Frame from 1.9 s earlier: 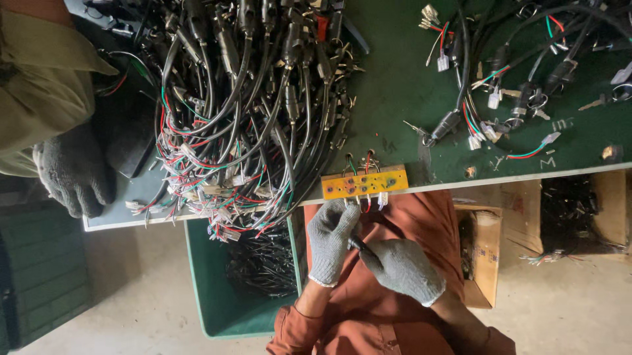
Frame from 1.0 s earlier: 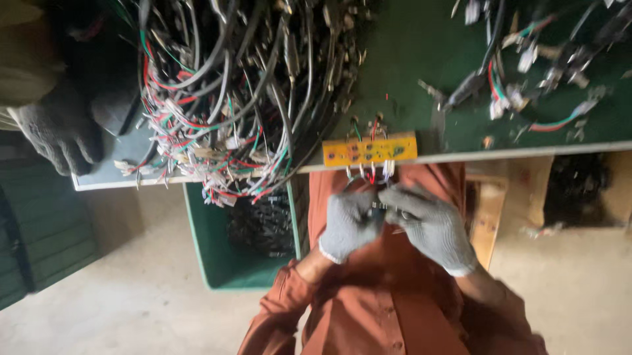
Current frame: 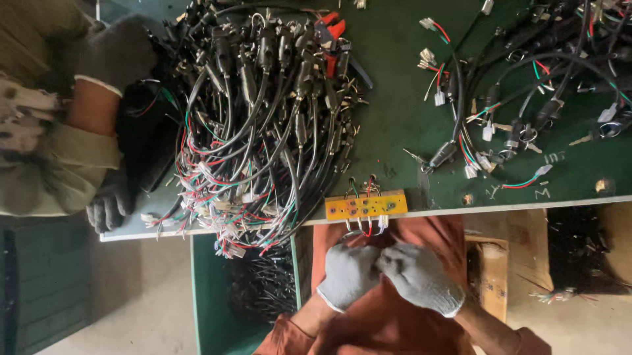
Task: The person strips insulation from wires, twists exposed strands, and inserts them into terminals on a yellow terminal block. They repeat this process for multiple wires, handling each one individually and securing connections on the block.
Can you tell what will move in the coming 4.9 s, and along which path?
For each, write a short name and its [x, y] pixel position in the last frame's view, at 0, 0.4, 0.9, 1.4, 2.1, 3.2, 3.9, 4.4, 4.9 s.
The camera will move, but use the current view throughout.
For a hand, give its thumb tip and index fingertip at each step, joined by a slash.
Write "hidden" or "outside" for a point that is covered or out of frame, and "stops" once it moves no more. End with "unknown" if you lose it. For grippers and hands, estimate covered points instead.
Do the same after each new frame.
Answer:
black ignition switch with cable and keys: [373, 261] [378, 269] [411, 266] [460, 300] hidden hidden hidden hidden hidden
black ignition switch with cable and keys: hidden hidden hidden hidden hidden [517, 93] [404, 249] [393, 242] [381, 246]
left hand: [382, 266]/[376, 260] [383, 276]/[385, 259] [396, 293]/[386, 262] [434, 291]/[433, 260] [339, 220]/[335, 207] [344, 209]/[342, 200] [395, 259]/[400, 250] [384, 248]/[386, 243] [378, 242]/[371, 249]
right hand: [385, 265]/[383, 268] [384, 264]/[386, 261] [414, 245]/[410, 231] [485, 299]/[484, 298] [534, 201]/[527, 216] [544, 94]/[549, 85] [387, 269]/[388, 266] [402, 241]/[398, 238] [391, 235]/[390, 244]

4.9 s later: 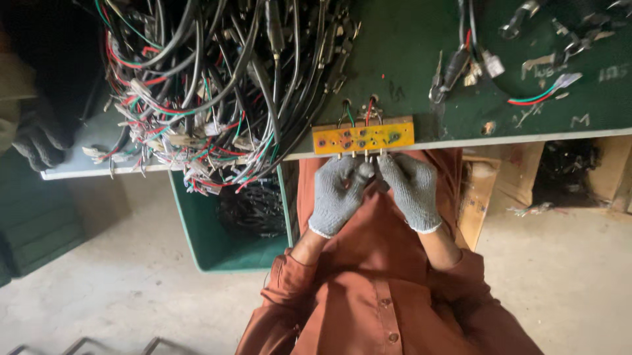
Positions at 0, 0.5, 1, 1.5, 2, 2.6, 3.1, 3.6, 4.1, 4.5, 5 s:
black ignition switch with cable and keys: [373, 172] [374, 170] [365, 170] [371, 169] [370, 170] [364, 174] [359, 172] [364, 174] [392, 156] [445, 172] [384, 205]
left hand: [371, 168]/[362, 175] [363, 167]/[356, 163] [354, 169]/[348, 164] [361, 174]/[360, 172] [360, 170]/[361, 169] [354, 164]/[350, 167] [343, 170]/[345, 166] [346, 162]/[343, 163] [353, 154]/[354, 165] [354, 148]/[353, 161] [341, 174]/[353, 167]
right hand: [384, 160]/[383, 168] [384, 154]/[379, 164] [370, 168]/[369, 165] [375, 165]/[374, 162] [373, 165]/[373, 160] [370, 168]/[372, 163] [360, 171]/[359, 162] [364, 182]/[363, 167] [395, 142]/[398, 128] [462, 172]/[462, 158] [394, 213]/[395, 209]

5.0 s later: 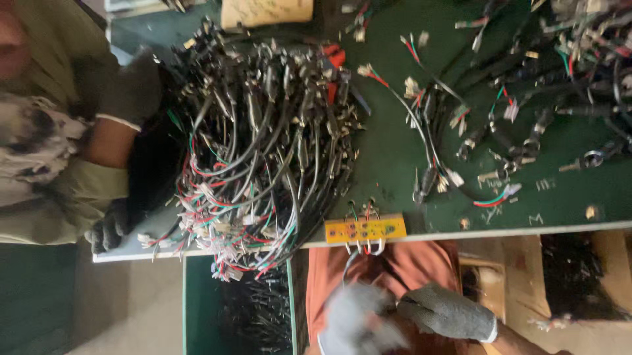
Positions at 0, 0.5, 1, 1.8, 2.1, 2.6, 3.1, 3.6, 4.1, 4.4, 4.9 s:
black ignition switch with cable and keys: [393, 308] [360, 287] [373, 295] [386, 295] [375, 312] [375, 311] [375, 318] [366, 325] [388, 313] [396, 319] [378, 306]
left hand: [348, 274]/[360, 268] [375, 286]/[368, 268] [380, 287]/[388, 284] [391, 307]/[389, 268] [379, 307]/[390, 287] [390, 314]/[393, 300] [384, 324]/[390, 301] [383, 331]/[391, 319] [384, 309]/[387, 284] [398, 346]/[379, 290] [366, 257]/[360, 260]
right hand: [404, 317]/[404, 314] [442, 271]/[433, 263] [412, 286]/[411, 283] [398, 299]/[399, 294] [417, 312]/[417, 316] [406, 315]/[406, 305] [397, 317]/[398, 319] [402, 325]/[406, 318] [390, 315]/[399, 321] [421, 305]/[432, 327] [391, 311]/[393, 319]

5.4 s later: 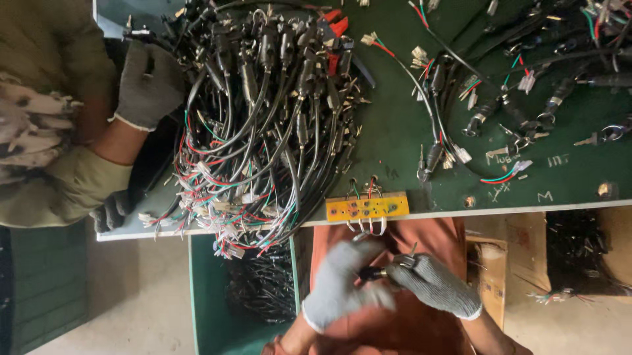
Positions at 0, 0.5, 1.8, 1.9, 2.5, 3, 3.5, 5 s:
black ignition switch with cable and keys: [373, 273] [366, 303] [278, 117] stops
black ignition switch with cable and keys: [515, 111] [515, 111] [515, 111] [502, 134] [388, 246] [382, 243] [379, 246] [369, 243]
left hand: [384, 287]/[374, 248] [366, 307]/[366, 292] [384, 265]/[391, 242] [386, 271]/[395, 246] [381, 261]/[379, 246] [375, 246]/[379, 247] [373, 237]/[371, 243] [373, 251]/[368, 242]
right hand: [396, 274]/[394, 280] [379, 306]/[378, 305] [489, 156]/[525, 136] [478, 139]/[505, 126] [379, 268]/[371, 243] [389, 248]/[390, 245] [388, 239]/[388, 241] [371, 236]/[371, 238]

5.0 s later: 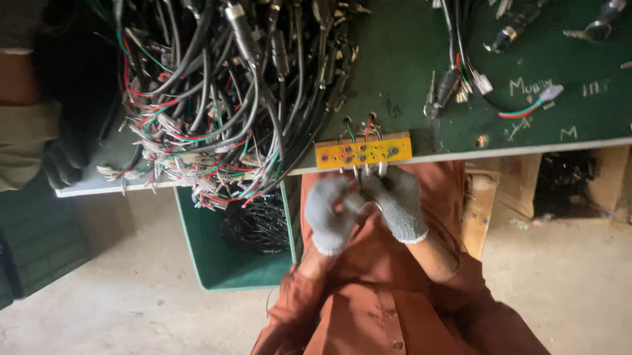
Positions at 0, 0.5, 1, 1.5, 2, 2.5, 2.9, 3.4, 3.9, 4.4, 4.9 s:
black ignition switch with cable and keys: [363, 189] [365, 183] [358, 185] [362, 187] [360, 188] [366, 185] [431, 182] [450, 168] [400, 169] [452, 177] [382, 232]
left hand: [367, 190]/[362, 182] [369, 207]/[374, 202] [344, 178]/[343, 184] [353, 182]/[347, 183] [347, 182]/[341, 189] [349, 170]/[351, 175] [349, 161]/[358, 173] [349, 158]/[356, 167] [348, 160]/[356, 169] [350, 162]/[357, 173] [347, 164]/[351, 165]
right hand: [364, 174]/[364, 175] [364, 172]/[361, 169] [363, 174]/[360, 172] [365, 175]/[363, 172] [362, 175]/[360, 175] [346, 175]/[351, 164] [436, 178]/[439, 164] [471, 175]/[470, 157] [389, 165]/[392, 141] [446, 178]/[453, 160] [390, 237]/[404, 230]

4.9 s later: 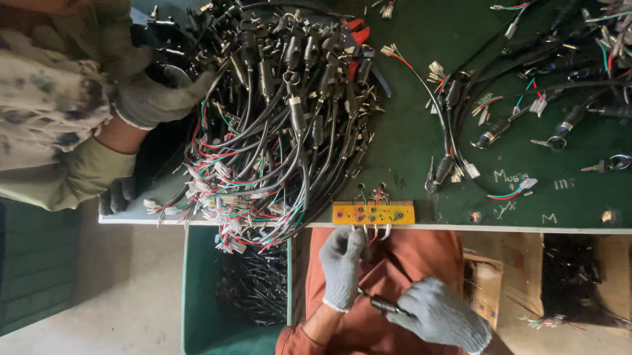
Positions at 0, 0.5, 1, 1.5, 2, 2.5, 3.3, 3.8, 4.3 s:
black ignition switch with cable and keys: [385, 306] [373, 275] [370, 270] [377, 284] [389, 287] [397, 278] [385, 288] [378, 295] [376, 296]
left hand: [355, 232]/[359, 234] [377, 271]/[374, 266] [381, 269]/[388, 261] [378, 276]/[378, 273] [389, 302]/[392, 257] [413, 303]/[393, 247] [404, 301]/[409, 286] [397, 304]/[394, 286] [394, 303]/[396, 271]
right hand: [393, 315]/[407, 309] [404, 287]/[407, 281] [413, 267]/[410, 266] [402, 285]/[399, 275] [408, 278]/[408, 271] [406, 292]/[404, 265] [404, 294]/[409, 270] [420, 291]/[416, 273] [413, 277]/[412, 264]

